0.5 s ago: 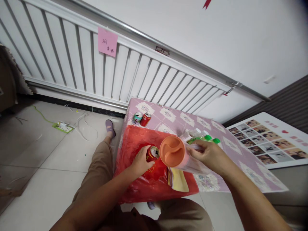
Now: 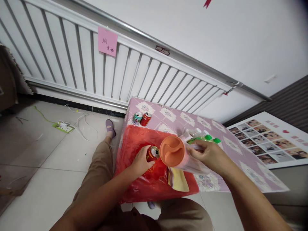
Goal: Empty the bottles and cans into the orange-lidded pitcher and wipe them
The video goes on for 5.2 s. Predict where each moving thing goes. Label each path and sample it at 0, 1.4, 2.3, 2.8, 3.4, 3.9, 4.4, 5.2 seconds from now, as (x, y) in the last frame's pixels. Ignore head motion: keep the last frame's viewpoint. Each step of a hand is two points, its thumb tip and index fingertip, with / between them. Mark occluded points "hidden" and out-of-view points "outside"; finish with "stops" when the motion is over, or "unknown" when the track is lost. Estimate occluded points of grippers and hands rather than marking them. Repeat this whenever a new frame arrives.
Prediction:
clear pitcher with orange lid: (184, 157) (183, 157) (191, 157) (191, 147) (174, 133) stops
yellow cloth: (179, 179) (179, 179) (179, 179) (179, 179) (179, 179) (179, 179) (176, 172) (180, 174)
right hand: (188, 148)/(190, 150) (193, 147)/(194, 151) (214, 154)/(209, 155) (214, 148)/(212, 155) (189, 136)/(185, 142) (189, 146)/(188, 143) (174, 166)/(175, 161) (168, 171)/(168, 165)

